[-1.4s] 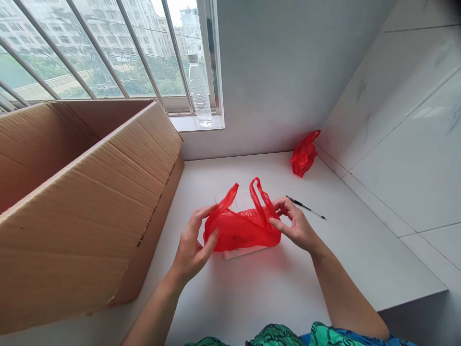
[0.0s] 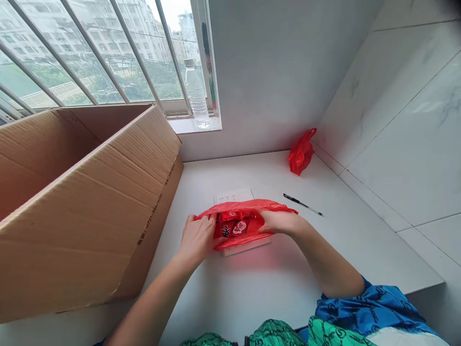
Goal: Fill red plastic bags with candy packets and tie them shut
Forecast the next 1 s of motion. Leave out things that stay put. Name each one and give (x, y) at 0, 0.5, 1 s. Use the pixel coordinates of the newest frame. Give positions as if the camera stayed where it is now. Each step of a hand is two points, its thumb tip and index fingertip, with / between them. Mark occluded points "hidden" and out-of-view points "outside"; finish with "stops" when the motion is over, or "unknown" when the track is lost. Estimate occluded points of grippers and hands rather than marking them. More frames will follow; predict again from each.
left hand: (223, 235)/(216, 227) (223, 232)/(221, 214) (216, 216)/(218, 219)
right hand: (262, 230)/(261, 225) (238, 209)/(235, 215) (246, 204)/(243, 212)

